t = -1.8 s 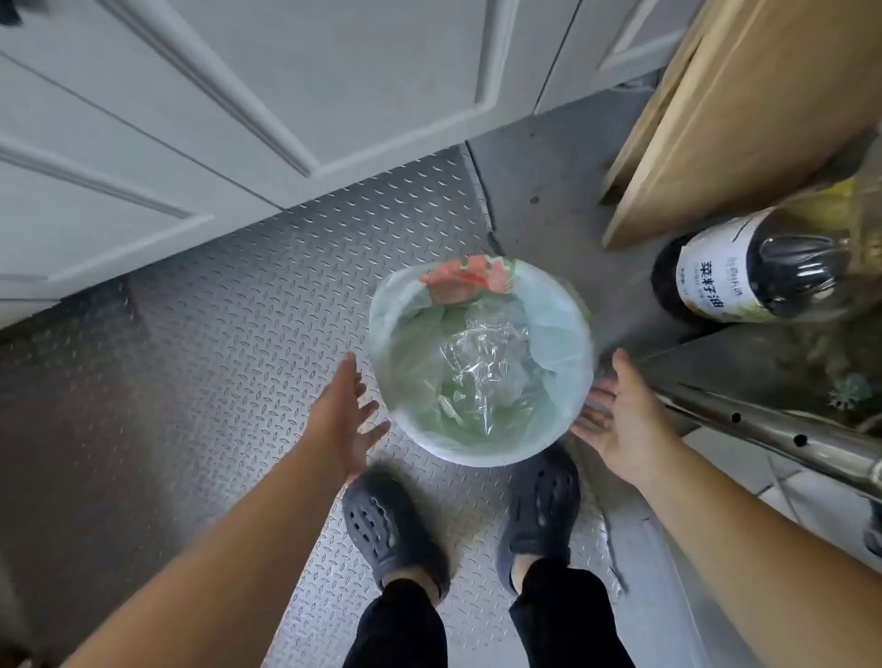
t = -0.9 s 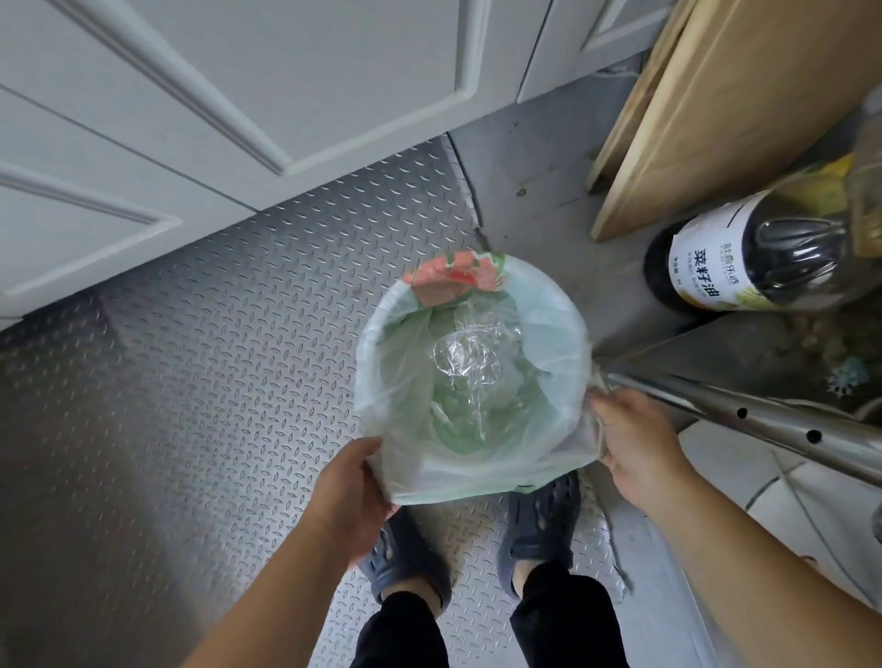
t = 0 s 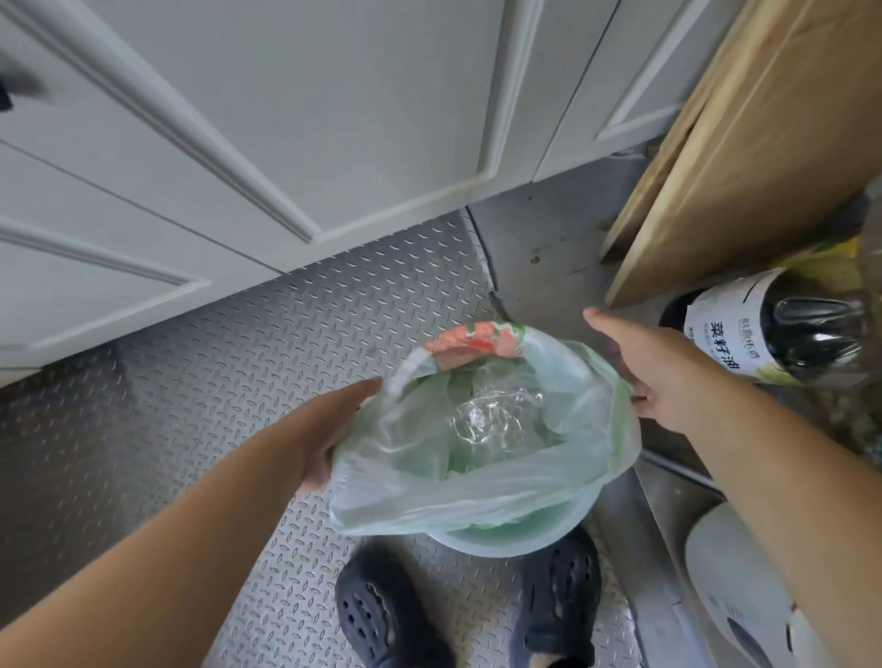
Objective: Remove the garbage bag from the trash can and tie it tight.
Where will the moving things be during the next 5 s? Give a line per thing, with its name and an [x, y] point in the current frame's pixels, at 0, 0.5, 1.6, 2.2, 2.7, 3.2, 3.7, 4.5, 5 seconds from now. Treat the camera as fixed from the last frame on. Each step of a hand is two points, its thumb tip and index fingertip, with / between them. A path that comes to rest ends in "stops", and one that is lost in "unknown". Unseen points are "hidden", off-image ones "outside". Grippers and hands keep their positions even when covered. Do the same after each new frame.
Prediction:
translucent plastic garbage bag: [485, 427] [489, 423] [489, 422] [488, 427] [484, 437] [494, 456] [501, 457] [527, 446] [511, 442]
left hand: [394, 392]/[401, 430] [334, 370]/[325, 367] [421, 489]/[427, 417] [399, 373]/[409, 358] [430, 381]/[456, 379] [456, 354]/[463, 380] [530, 346]/[540, 337] [531, 397]/[498, 374] [506, 391]/[510, 382]
right hand: [573, 315]/[587, 349] [641, 348]/[637, 345] [557, 479]/[572, 436] [552, 358]/[541, 369] [508, 352]/[499, 316] [463, 384]/[454, 399] [460, 406]/[470, 425] [505, 344]/[488, 345] [516, 343]/[510, 367]

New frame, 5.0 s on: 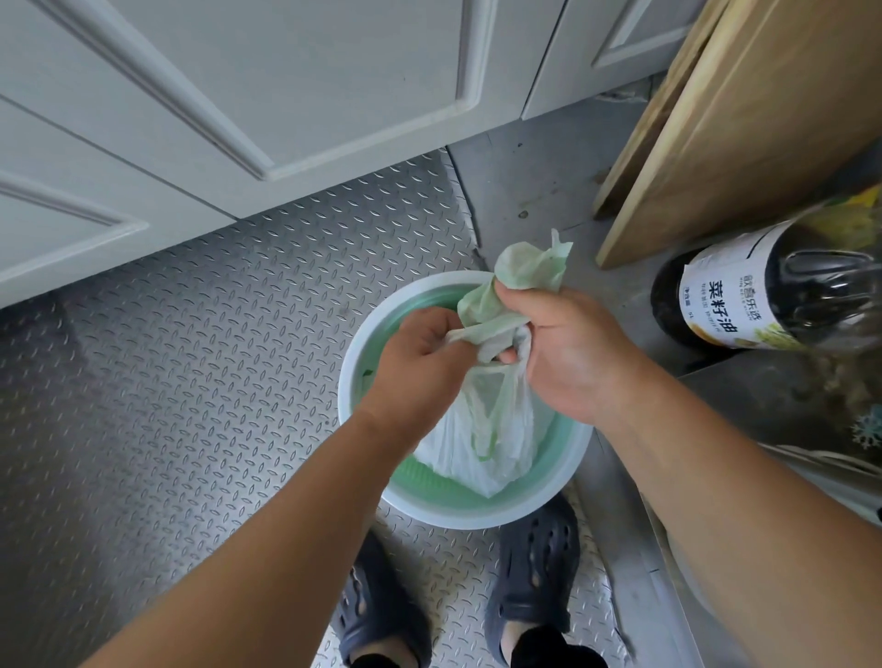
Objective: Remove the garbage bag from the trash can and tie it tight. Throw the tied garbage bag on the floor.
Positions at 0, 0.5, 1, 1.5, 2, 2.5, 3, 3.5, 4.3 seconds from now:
translucent plastic garbage bag: [485, 406] [482, 406] [480, 408] [464, 412] [458, 403] [456, 411] [454, 432] outside hidden
left hand: [479, 349]/[485, 340] [469, 340]/[492, 339] [466, 338]/[488, 342] [474, 313]/[490, 325] [375, 315]/[385, 331] [423, 302]/[424, 311] [377, 391]/[392, 408] outside unknown
right hand: [493, 294]/[485, 320] [495, 294]/[477, 309] [495, 342]/[502, 331] [483, 348]/[498, 328] [541, 400]/[586, 435] [482, 376]/[517, 369] [482, 374]/[500, 403] outside unknown

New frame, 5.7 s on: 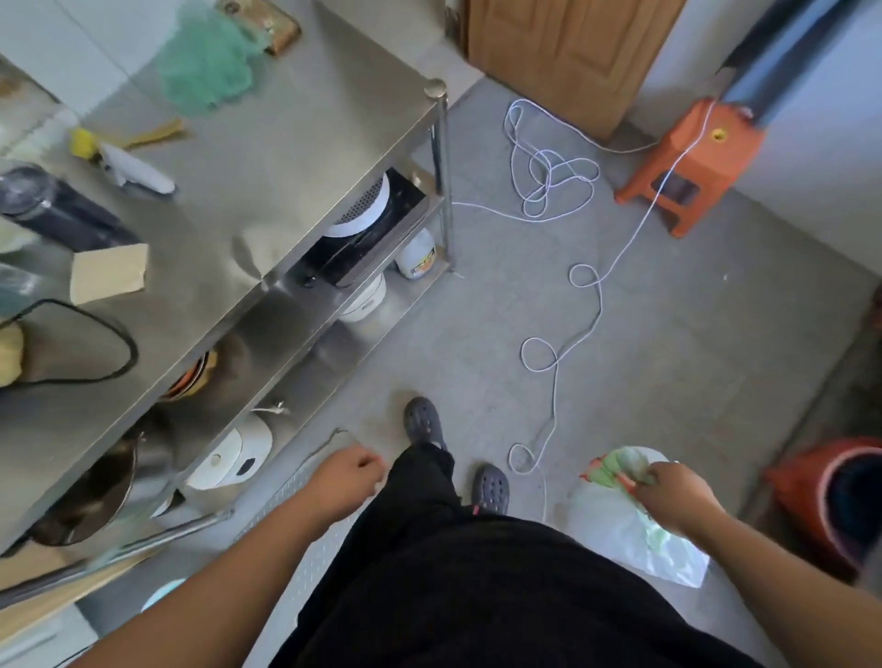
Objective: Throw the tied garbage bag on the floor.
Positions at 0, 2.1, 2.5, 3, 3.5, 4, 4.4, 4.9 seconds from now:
translucent plastic garbage bag: [634, 516] [658, 122] [622, 69] [478, 100] [407, 191] [408, 207] [409, 184] [412, 182]
left hand: [377, 464]/[381, 479] [471, 34]/[478, 24] [463, 38]/[468, 32] [481, 90]/[488, 89] [463, 138]/[469, 146] [441, 152]/[444, 158] [463, 137]/[465, 140] [513, 38]/[522, 41]
right hand: [622, 477]/[648, 504] outside outside outside [405, 108]/[402, 117] [410, 132]/[402, 148] [424, 101]/[419, 107] outside

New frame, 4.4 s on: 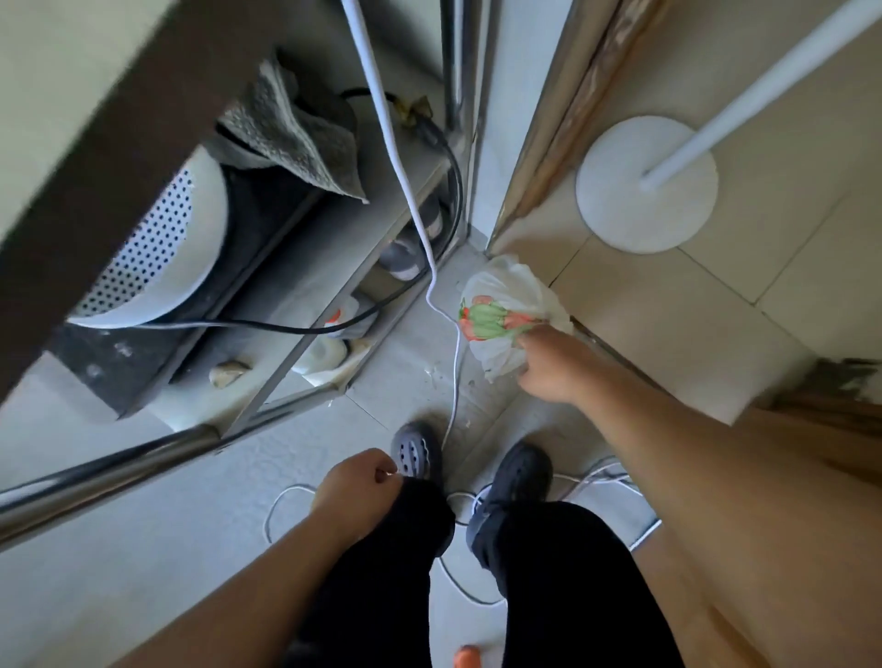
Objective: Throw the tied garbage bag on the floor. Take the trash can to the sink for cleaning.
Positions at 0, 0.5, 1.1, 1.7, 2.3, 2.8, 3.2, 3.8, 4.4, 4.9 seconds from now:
translucent plastic garbage bag: [510, 314] [505, 331] stops
left hand: [395, 474]/[396, 478] outside outside outside outside outside outside outside outside outside
right hand: [524, 373]/[521, 359] outside outside outside outside outside outside outside outside outside

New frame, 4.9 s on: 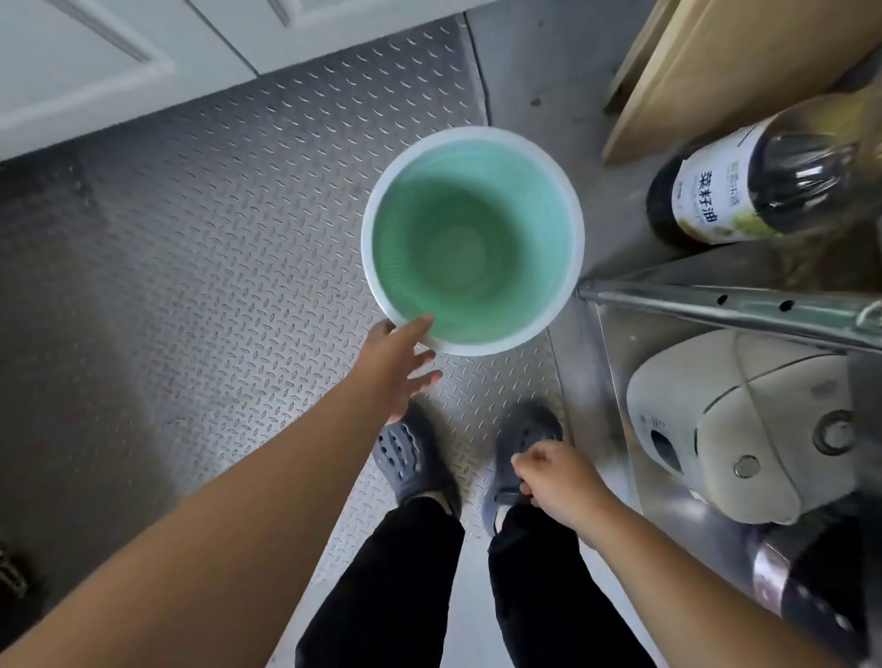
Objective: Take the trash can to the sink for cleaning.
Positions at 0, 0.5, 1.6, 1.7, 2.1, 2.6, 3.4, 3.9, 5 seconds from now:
green trash can with white rim: [473, 241] [446, 263] hidden hidden hidden outside outside outside outside
left hand: [433, 323]/[416, 328] [405, 348]/[399, 347] unknown

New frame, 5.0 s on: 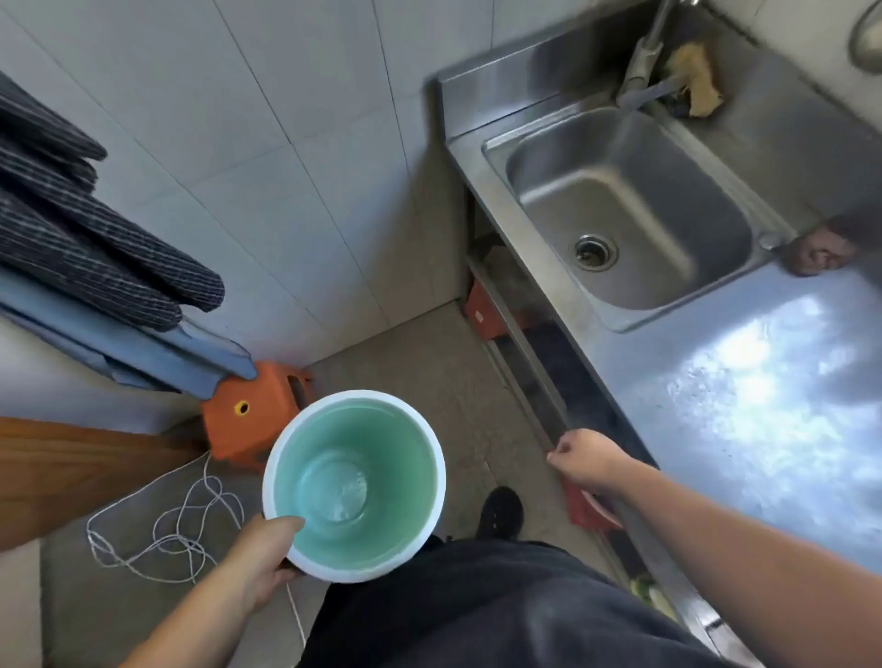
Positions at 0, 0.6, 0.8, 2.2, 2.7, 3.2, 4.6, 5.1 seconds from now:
green trash can with white rim: [354, 485] [363, 285] [376, 231] [624, 163] [610, 163] stops
metal faucet lever: [659, 90] [659, 90] [659, 90] [659, 90] [659, 90] [649, 88] [639, 112] [641, 113]
left hand: [299, 527]/[303, 516] [314, 272]/[316, 278] [331, 193]/[331, 208] [593, 119]/[571, 145] [580, 124]/[558, 136] [564, 101]/[562, 135] [568, 104]/[569, 130] [568, 107]/[569, 130]
right hand: [549, 458]/[561, 476] [495, 393]/[500, 407] [492, 377]/[495, 393] [563, 209]/[563, 233] [684, 68]/[682, 76] [680, 99]/[678, 106] [658, 138]/[653, 142] [655, 139]/[653, 142]

